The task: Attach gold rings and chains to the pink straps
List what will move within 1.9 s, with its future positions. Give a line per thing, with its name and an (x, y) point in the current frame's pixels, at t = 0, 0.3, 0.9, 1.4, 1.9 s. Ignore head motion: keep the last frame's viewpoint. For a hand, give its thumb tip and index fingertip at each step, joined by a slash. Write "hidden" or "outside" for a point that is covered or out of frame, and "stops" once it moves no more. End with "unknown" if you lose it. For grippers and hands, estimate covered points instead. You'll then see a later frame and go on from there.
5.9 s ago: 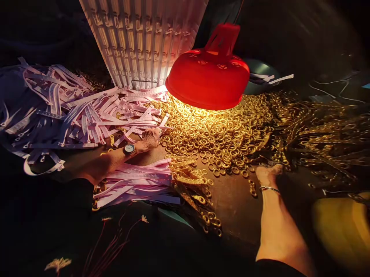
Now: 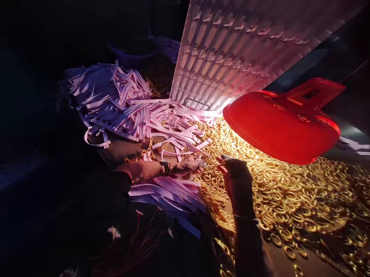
pink strap: hidden hidden (202, 168) (204, 166) (184, 213)
gold chain with ring: (223, 165) (238, 188) (223, 179) (213, 173) (204, 219)
right hand: (228, 162)/(227, 162) (241, 167)/(245, 169) unknown

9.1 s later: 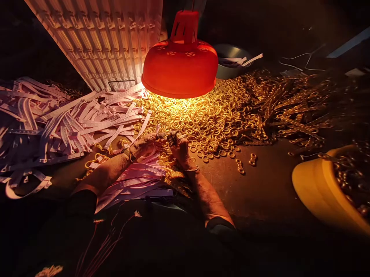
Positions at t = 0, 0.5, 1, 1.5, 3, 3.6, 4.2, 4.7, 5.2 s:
left hand: (168, 134)/(166, 137) (166, 139)/(159, 139) (167, 142)/(162, 142) (171, 138)/(166, 135) (170, 144)/(163, 146) (169, 135)/(163, 135) (168, 133)/(162, 136) (164, 139)/(161, 139) (170, 137)/(163, 141)

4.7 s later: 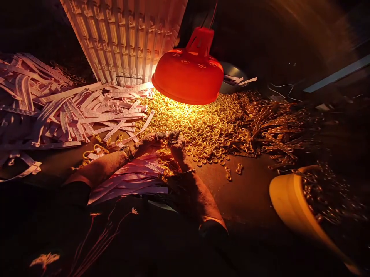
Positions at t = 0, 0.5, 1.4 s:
pink strap: (160, 138) (162, 136) (146, 181)
left hand: (166, 139)/(163, 138) (172, 137)/(165, 141) (153, 183)/(147, 186)

